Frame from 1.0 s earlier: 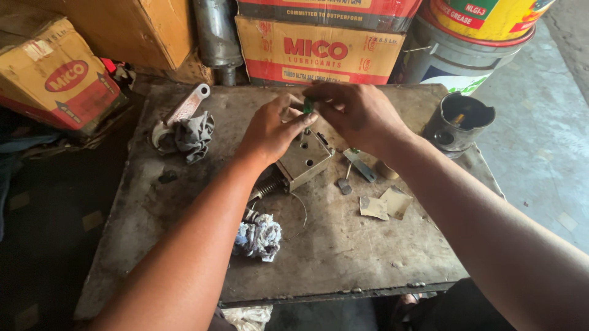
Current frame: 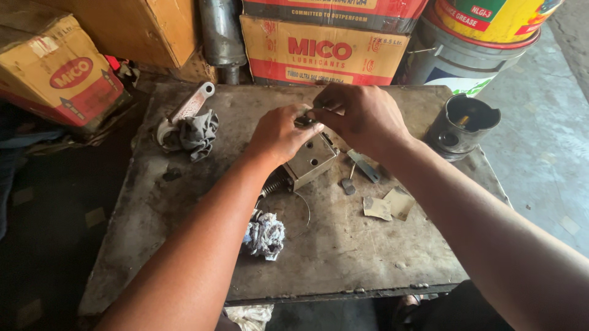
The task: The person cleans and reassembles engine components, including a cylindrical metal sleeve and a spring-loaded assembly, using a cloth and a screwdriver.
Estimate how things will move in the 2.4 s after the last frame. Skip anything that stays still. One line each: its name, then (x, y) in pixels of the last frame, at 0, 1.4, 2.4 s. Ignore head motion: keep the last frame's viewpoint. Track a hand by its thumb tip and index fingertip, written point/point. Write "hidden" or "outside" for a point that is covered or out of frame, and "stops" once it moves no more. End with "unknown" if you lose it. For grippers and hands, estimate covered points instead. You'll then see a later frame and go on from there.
right hand: (314, 113)/(319, 103) (322, 113)/(312, 97) (319, 110)/(310, 92)

